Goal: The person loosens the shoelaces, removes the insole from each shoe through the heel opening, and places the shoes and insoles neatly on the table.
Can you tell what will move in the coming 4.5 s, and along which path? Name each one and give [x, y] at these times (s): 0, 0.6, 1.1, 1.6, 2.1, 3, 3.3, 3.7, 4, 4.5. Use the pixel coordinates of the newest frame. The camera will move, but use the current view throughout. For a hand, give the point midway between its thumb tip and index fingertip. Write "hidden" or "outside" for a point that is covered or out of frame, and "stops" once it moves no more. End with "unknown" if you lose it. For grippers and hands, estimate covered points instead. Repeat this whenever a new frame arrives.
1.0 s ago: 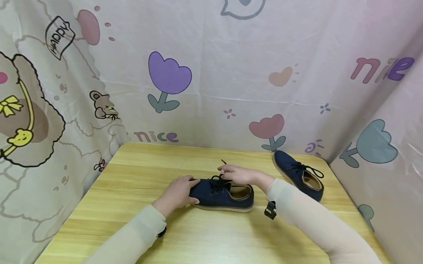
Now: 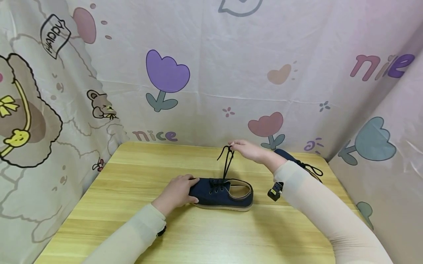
right hand: [226, 146] [235, 131] [240, 125] [241, 128] [236, 140] [233, 158] [232, 165] [232, 174] [233, 182] [234, 185]

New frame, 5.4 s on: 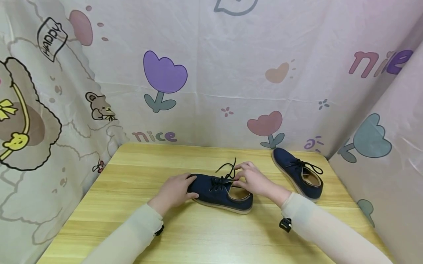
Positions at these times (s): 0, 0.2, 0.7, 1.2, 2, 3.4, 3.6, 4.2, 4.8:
left hand: [193, 187] [193, 186] [199, 177] [198, 181] [200, 177] [209, 164] unknown
right hand: [231, 185] [231, 185] [232, 188] [231, 187] [230, 188] [224, 189] [223, 189] [224, 187] [223, 185]

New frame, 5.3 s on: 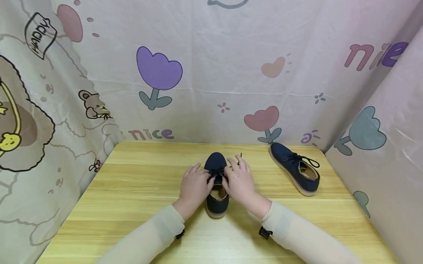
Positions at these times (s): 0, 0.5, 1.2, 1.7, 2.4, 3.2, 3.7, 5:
left hand: [207, 180] [201, 179] [206, 177] [202, 174] [196, 176] [203, 177] [200, 169] [203, 163]
right hand: [222, 180] [230, 179] [223, 177] [224, 173] [229, 175] [222, 177] [224, 181] [225, 184]

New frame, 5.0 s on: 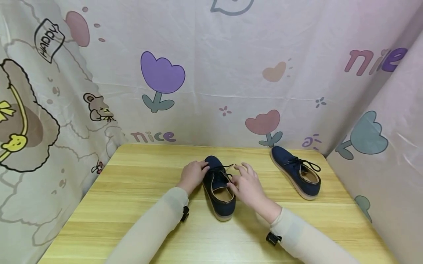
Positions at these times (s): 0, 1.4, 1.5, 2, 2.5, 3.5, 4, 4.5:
left hand: [204, 166] [198, 170] [198, 170] [200, 168] [197, 173] [191, 183] [192, 184] [194, 189]
right hand: [226, 187] [233, 184] [233, 184] [237, 189] [236, 183] [234, 181] [232, 180] [227, 183]

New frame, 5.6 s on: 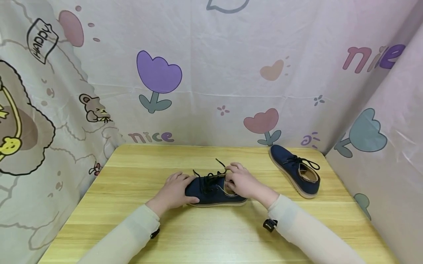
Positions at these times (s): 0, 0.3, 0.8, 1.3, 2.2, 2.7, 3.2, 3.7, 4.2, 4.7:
tan insole: [229, 188] [230, 186] [230, 183] [234, 182] [235, 184] [248, 180] [265, 181] [266, 173] [261, 170] [259, 168]
right hand: [223, 187] [225, 185] [231, 176] [243, 170] [233, 176] [251, 172] [266, 173] [267, 166] [265, 164] [262, 163]

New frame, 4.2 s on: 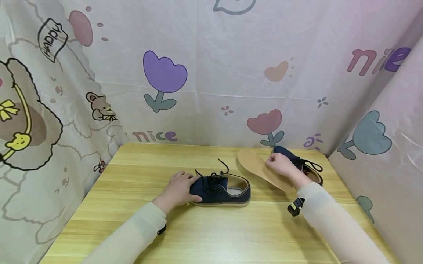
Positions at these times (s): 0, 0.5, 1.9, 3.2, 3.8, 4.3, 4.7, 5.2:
right hand: [268, 164] [265, 164] [261, 167] [242, 183] [241, 187] [236, 186] [232, 193] [228, 192]

